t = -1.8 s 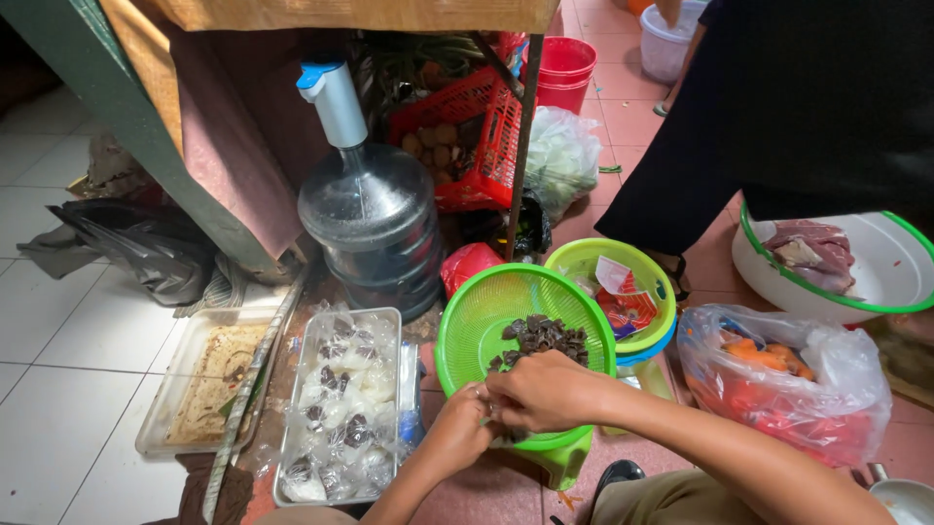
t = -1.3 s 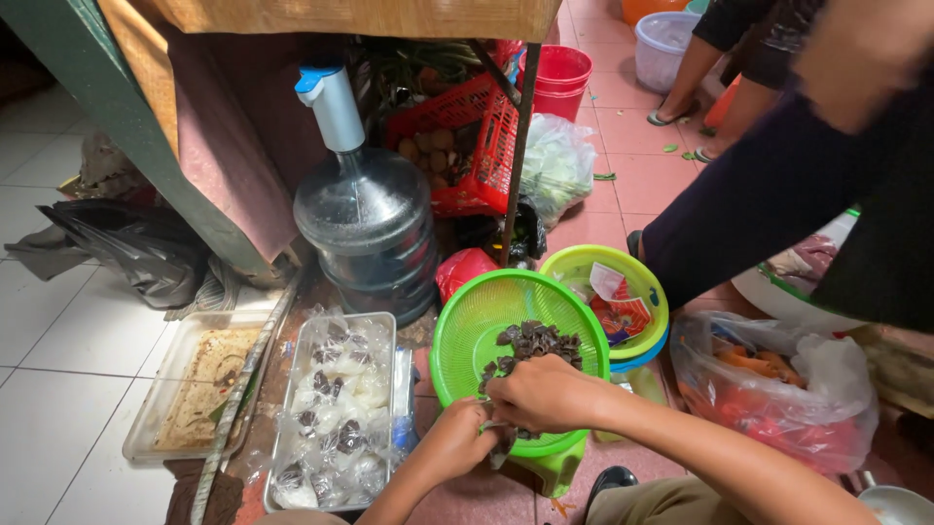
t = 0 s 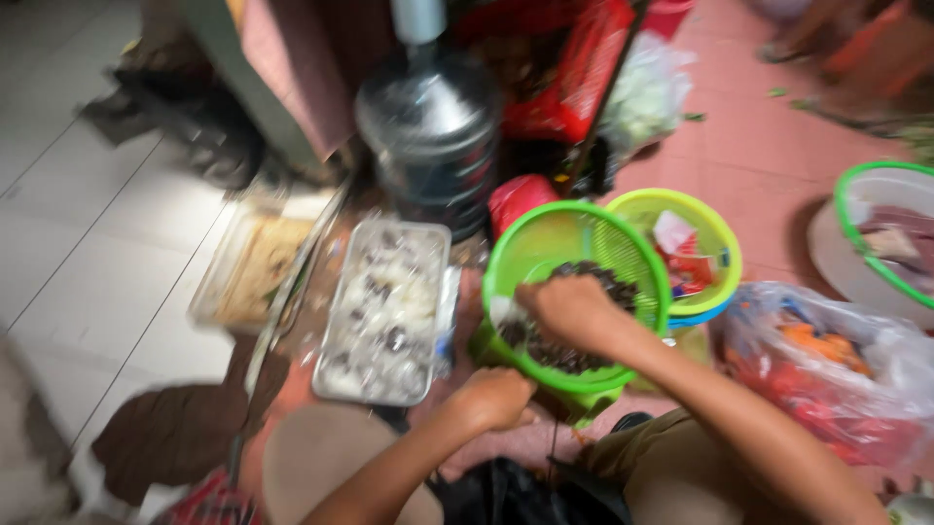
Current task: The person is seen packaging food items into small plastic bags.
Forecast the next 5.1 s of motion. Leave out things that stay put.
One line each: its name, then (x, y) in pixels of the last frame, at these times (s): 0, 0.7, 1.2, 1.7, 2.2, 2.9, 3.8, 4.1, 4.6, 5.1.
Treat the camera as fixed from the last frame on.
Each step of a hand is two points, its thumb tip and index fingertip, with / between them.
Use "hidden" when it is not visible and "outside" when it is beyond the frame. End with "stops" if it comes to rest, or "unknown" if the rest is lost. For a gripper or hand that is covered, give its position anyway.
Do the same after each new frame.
small clear plastic bag of white noodles: (506, 311) (424, 271) hidden hidden hidden hidden hidden hidden hidden hidden
small clear plastic bag of white noodles: hidden hidden hidden hidden (523, 253) (565, 296) (570, 299) (565, 292) (579, 302) (567, 296)
pinch of dark mushroom pieces: hidden hidden hidden hidden hidden hidden hidden (603, 329) (602, 276) (592, 277)
left hand: (533, 417)/(519, 398) (534, 416)/(532, 415) (457, 318)/(452, 305) (393, 238)/(383, 243) (504, 233)/(504, 234) (547, 275)/(559, 273) (564, 281)/(567, 283) (553, 270)/(564, 274) (565, 274)/(584, 281) (547, 262)/(568, 263)
right hand: (538, 313)/(531, 298) (421, 275)/(424, 267) (433, 276)/(432, 264) (428, 260)/(433, 260) (542, 231)/(546, 219) (598, 360)/(591, 339) (599, 355)/(594, 338) (605, 334)/(601, 325) (620, 292)/(615, 283) (605, 289)/(597, 282)

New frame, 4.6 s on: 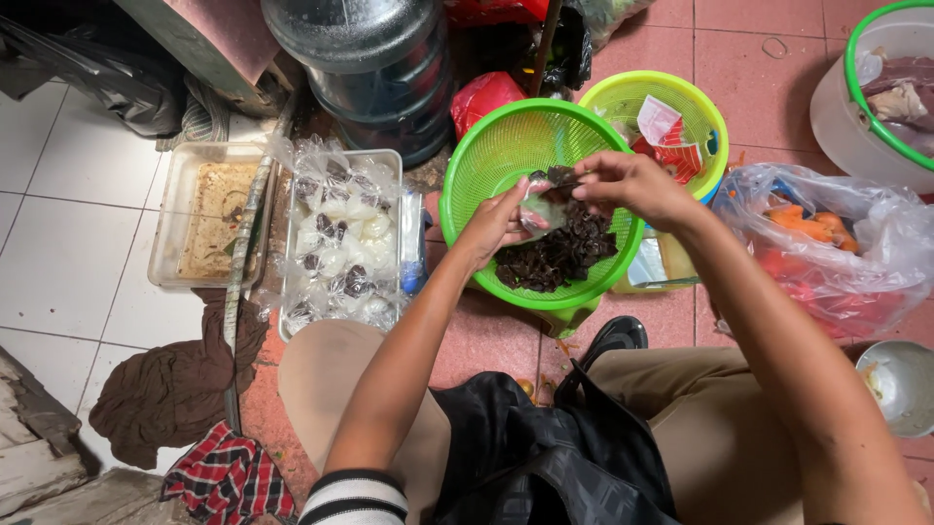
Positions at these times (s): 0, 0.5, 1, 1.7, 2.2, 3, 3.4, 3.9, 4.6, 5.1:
small clear plastic bag of white noodles: (540, 210) (526, 205) (513, 197) (514, 200) (525, 188) (529, 176) (514, 178) (496, 180) (536, 253) (511, 224)
left hand: (520, 180)/(544, 186) (498, 169)/(526, 168) (475, 162)/(514, 166) (460, 150)/(513, 158) (499, 183)/(495, 169) (511, 168)/(512, 160) (594, 217)/(604, 235) (481, 270)/(485, 277) (531, 243)/(537, 234) (501, 207)/(508, 198)
right hand: (581, 193)/(576, 183) (564, 191)/(556, 185) (573, 231)/(566, 224) (542, 157)/(534, 149) (554, 161)/(558, 150) (542, 194)/(546, 153) (518, 194)/(509, 180) (531, 233)/(525, 219) (586, 236)/(569, 252) (544, 193)/(528, 191)

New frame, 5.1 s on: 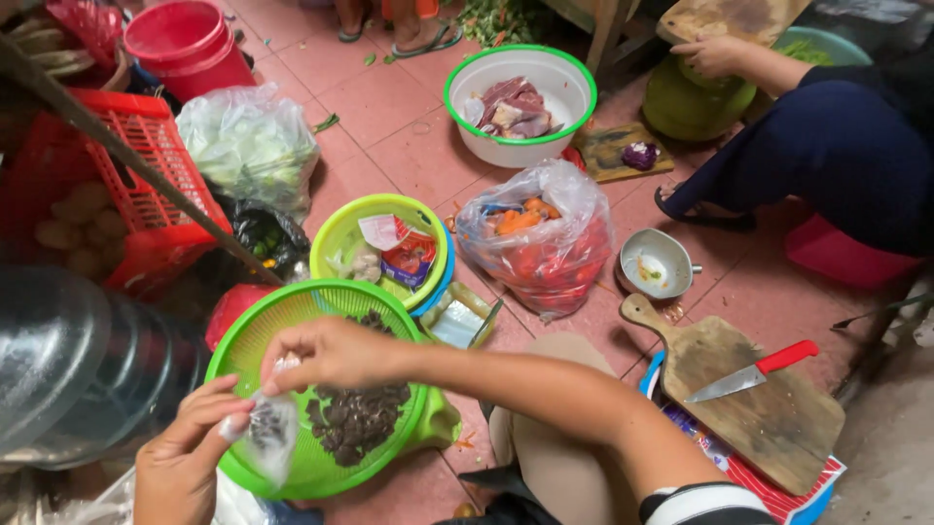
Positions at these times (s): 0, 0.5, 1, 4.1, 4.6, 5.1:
small clear plastic bag of white noodles: (270, 435) (229, 391) (192, 410) (261, 449) hidden hidden
left hand: (257, 424)/(257, 412) (238, 381)/(232, 367) (190, 410)/(184, 411) (244, 466)/(267, 477) unknown
right hand: (268, 398)/(260, 401) (254, 414)/(228, 377) (206, 415)/(191, 391) (217, 403)/(219, 399) (268, 403)/(266, 378) (309, 400)/(303, 373)

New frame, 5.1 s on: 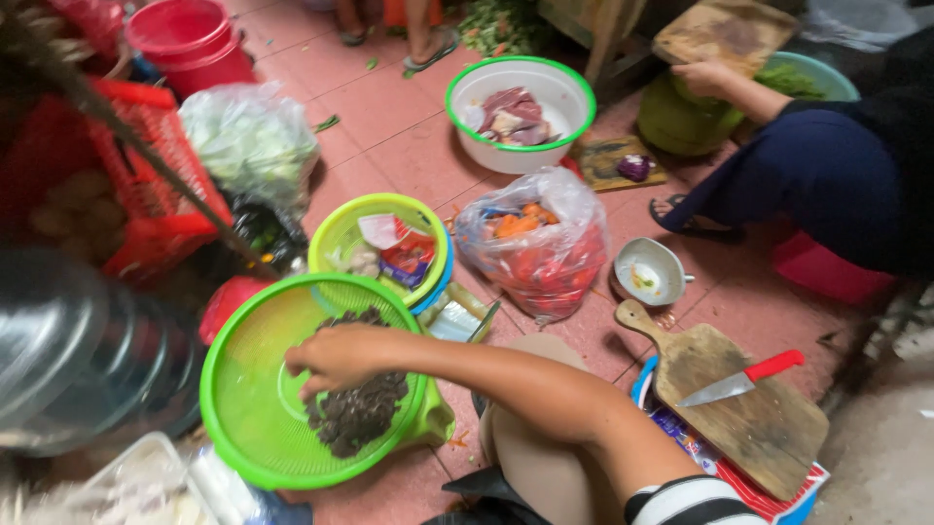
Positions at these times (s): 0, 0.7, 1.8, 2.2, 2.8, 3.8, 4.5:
small clear plastic bag of white noodles: hidden hidden hidden (192, 456) (265, 354) (269, 361) (290, 368)
pinch of dark mushroom pieces: hidden hidden hidden hidden hidden (351, 314) (260, 344)
left hand: (92, 507)/(86, 507) outside (38, 510)/(8, 523) (156, 491)/(125, 500) (233, 342)/(228, 338) (239, 356)/(237, 343) (269, 349)/(257, 324)
right hand: (304, 399)/(299, 373) (240, 470)/(233, 463) (227, 472)/(220, 467) (160, 467)/(159, 463) (321, 275)/(322, 277) (361, 319)/(347, 311) (248, 325)/(251, 321)

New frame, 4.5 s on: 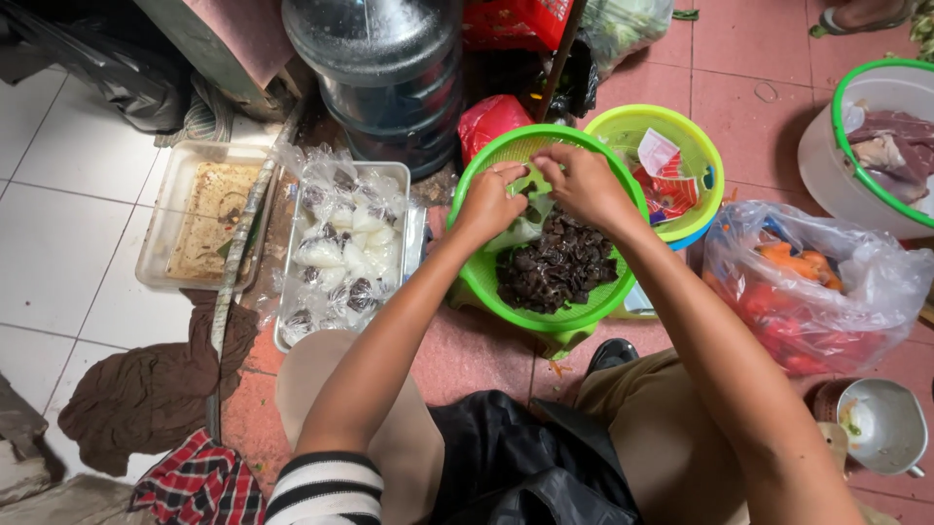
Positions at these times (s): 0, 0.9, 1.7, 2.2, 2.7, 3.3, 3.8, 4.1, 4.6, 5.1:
small clear plastic bag of white noodles: (521, 222) (514, 223) (524, 195) (528, 242) (516, 255) (563, 229) (533, 160) (533, 155) (534, 143) (525, 177)
left hand: (521, 195)/(526, 166) (501, 198)/(512, 184) (523, 160)/(518, 128) (538, 208)/(555, 213) (532, 237)/(536, 240) (549, 182)/(558, 174) (516, 152)/(521, 134) (489, 159)/(495, 153) (513, 152)/(517, 138) (503, 157)/(512, 153)
right hand: (539, 164)/(537, 163) (577, 206)/(571, 203) (536, 162)/(529, 151) (558, 149)/(569, 109) (555, 238)/(557, 212) (565, 199)/(544, 201) (526, 178)/(542, 135) (503, 182)/(512, 146) (533, 157)/(552, 118) (540, 148)/(563, 113)

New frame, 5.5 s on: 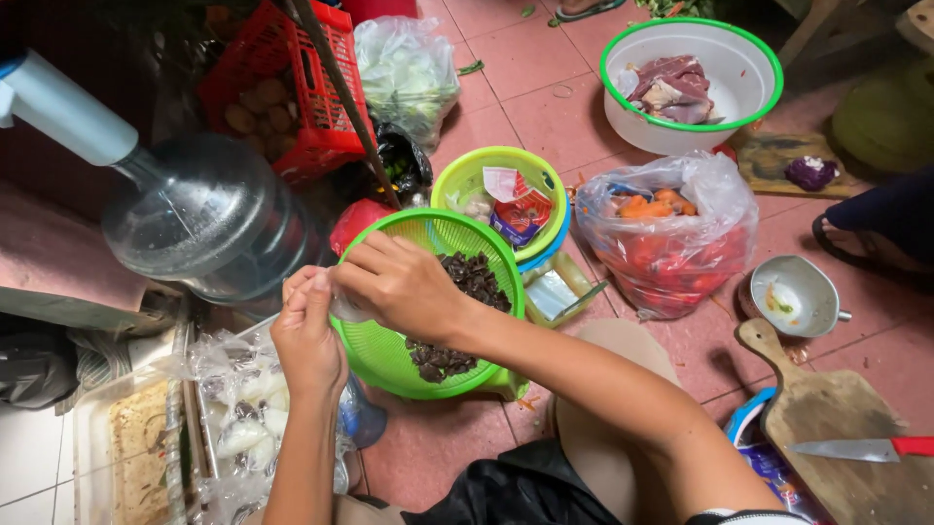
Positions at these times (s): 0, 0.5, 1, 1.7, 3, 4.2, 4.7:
small clear plastic bag of white noodles: (347, 303) (382, 327) (277, 323) (215, 347) hidden hidden hidden
small clear plastic bag of white noodles: hidden hidden hidden hidden hidden (372, 275) (401, 285)
small clear plastic bag of white noodles: hidden hidden hidden hidden hidden (407, 279) (430, 300)
left hand: (320, 283)/(334, 279) (350, 284)/(364, 272) (273, 330)/(289, 332) (203, 335)/(202, 345) (298, 382)/(292, 378) (355, 263)/(360, 259) (382, 259)/(366, 249)
right hand: (344, 294)/(343, 279) (356, 279)/(347, 259) (394, 267)/(397, 254) (436, 266)/(432, 249) (442, 274)/(427, 231) (405, 266)/(417, 247) (393, 272)/(394, 266)

